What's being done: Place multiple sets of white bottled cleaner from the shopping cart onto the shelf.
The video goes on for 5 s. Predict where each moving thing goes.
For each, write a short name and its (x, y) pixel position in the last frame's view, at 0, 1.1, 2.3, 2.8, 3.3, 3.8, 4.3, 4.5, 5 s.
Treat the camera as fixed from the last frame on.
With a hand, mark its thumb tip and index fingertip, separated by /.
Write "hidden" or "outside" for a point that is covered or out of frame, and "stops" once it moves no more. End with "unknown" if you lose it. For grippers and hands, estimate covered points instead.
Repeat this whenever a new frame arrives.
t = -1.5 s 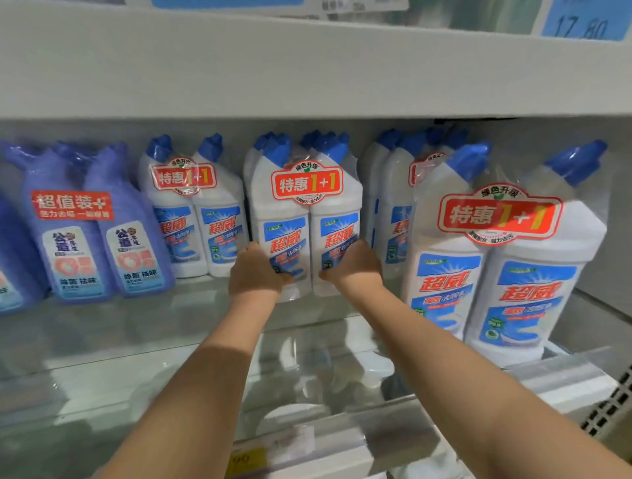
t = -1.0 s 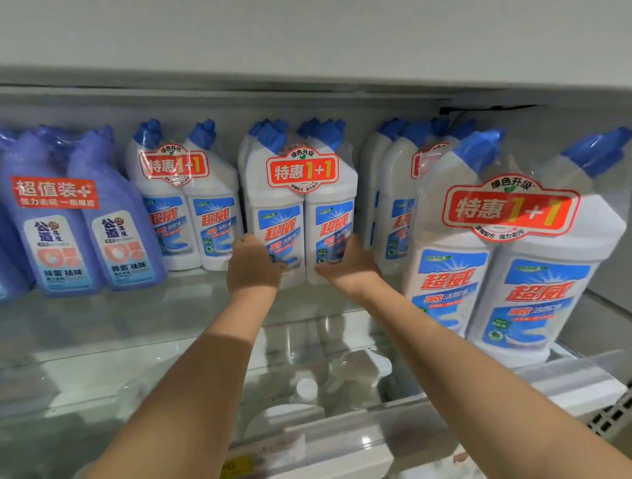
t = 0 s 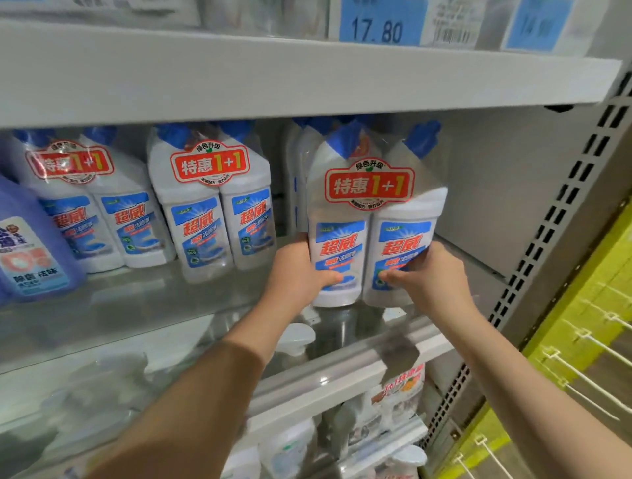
white cleaner twin pack with blue caps: (373, 217) (347, 187) (348, 213) stops
left hand: (343, 276)/(328, 254) (320, 233)/(305, 231) (265, 344)/(266, 339) unknown
right hand: (380, 273)/(404, 255) (352, 230)/(367, 223) (324, 318)/(325, 310) unknown

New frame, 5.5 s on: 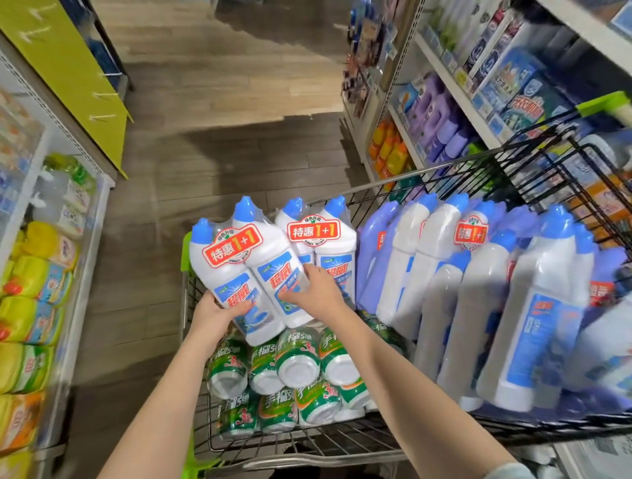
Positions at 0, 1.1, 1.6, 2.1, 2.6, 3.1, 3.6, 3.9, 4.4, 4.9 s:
white cleaner twin pack with blue caps: (249, 274) (383, 302) (394, 310) (426, 338) outside outside outside hidden hidden hidden
white cleaner twin pack with blue caps: (321, 247) (309, 257) (319, 266) (319, 272) (587, 452) outside outside outside hidden hidden
left hand: (253, 305)/(241, 290) (309, 271)/(294, 259) (317, 277)/(299, 259) (323, 291)/(289, 265) outside outside outside outside unknown
right hand: (276, 294)/(297, 278) (389, 305)/(412, 284) (406, 312)/(429, 294) (479, 381)/(492, 342) outside outside unknown

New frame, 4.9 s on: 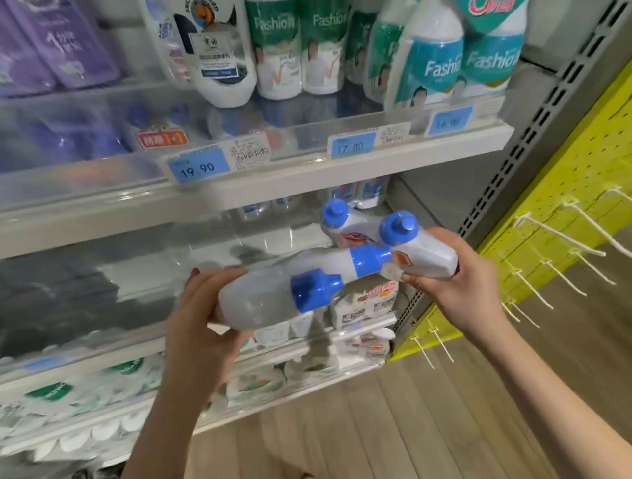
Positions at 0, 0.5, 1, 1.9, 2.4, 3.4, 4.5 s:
white cleaner twin pack with blue caps: (390, 247) (362, 215) (371, 210) (377, 201) (378, 197) stops
white cleaner twin pack with blue caps: (296, 286) (298, 261) (296, 236) (272, 222) (263, 215) (270, 183) (274, 194)
left hand: (261, 320)/(250, 280) (271, 290)/(258, 257) (280, 264)/(259, 238) (258, 232)/(246, 216) (254, 250)/(240, 237) (257, 212)/(238, 203) (348, 227)/(341, 211)
right hand: (400, 278)/(414, 238) (375, 242)/(380, 207) (370, 222)/(378, 189) (393, 219)/(413, 207) (283, 237)/(296, 219) (290, 210)/(295, 188) (383, 226)/(404, 219)

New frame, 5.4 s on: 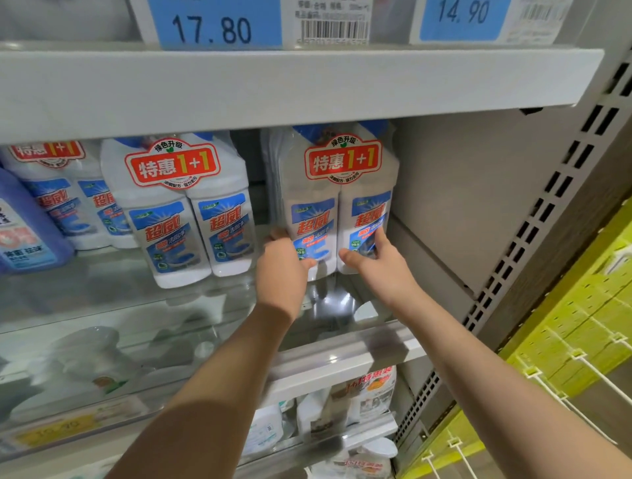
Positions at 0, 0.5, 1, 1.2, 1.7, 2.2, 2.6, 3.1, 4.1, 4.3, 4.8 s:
white cleaner twin pack with blue caps: (338, 196) (339, 196) (337, 223) stops
left hand: (313, 257)/(295, 251) (306, 264)/(298, 253) (237, 373)/(249, 374) outside unknown
right hand: (339, 248)/(352, 222) (341, 261)/(356, 244) (292, 366)/(292, 352) outside unknown

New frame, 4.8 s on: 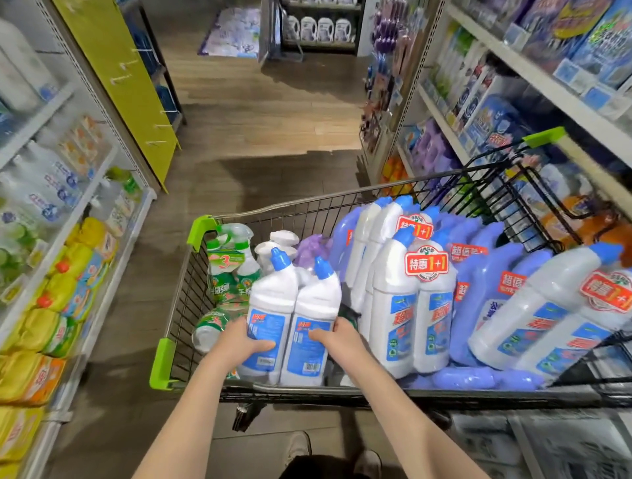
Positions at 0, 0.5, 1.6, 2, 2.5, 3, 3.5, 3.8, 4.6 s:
white cleaner twin pack with blue caps: (291, 321) (303, 310) (303, 310) (303, 310) (303, 310) (303, 310) hidden hidden hidden
white cleaner twin pack with blue caps: (413, 301) (402, 306) (457, 306) (628, 345) outside outside outside outside hidden
white cleaner twin pack with blue caps: (563, 318) (563, 318) (563, 318) (560, 317) (556, 316) outside outside outside outside
left hand: (272, 348)/(268, 332) (355, 305)/(345, 298) (434, 301)/(423, 265) (510, 267)/(527, 283) (593, 334)/(568, 300) outside outside outside unknown
right hand: (306, 336)/(309, 327) (380, 322)/(403, 287) (470, 315)/(478, 285) outside outside outside outside outside unknown

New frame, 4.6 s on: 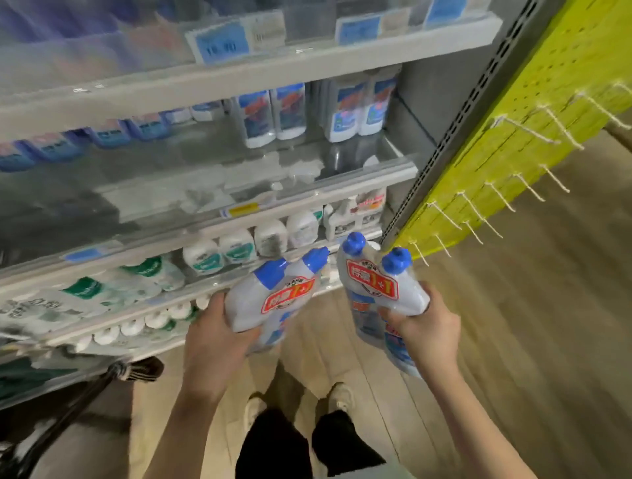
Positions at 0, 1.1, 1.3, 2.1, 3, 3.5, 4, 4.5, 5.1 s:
white cleaner twin pack with blue caps: (382, 298) (352, 133) (347, 131) (362, 108) (374, 106) (375, 102) (375, 102) (375, 102) (377, 93)
white cleaner twin pack with blue caps: (275, 299) (287, 155) (283, 158) (265, 131) (266, 121) (270, 115) (275, 102) stops
left hand: (263, 325)/(245, 299) (263, 186)/(260, 146) (258, 191)/(254, 153) (265, 149)/(237, 123) (264, 150)/(239, 147) (259, 156)/(244, 145) (266, 140)/(248, 130) (294, 146)/(293, 144) (349, 133)/(335, 126)
right hand: (382, 306)/(405, 285) (368, 153)/(368, 121) (362, 155)/(362, 120) (373, 119)/(371, 102) (379, 130)/(399, 117) (291, 146)/(298, 129) (286, 141)/(306, 113) (350, 141)/(353, 144) (373, 131)/(387, 122)

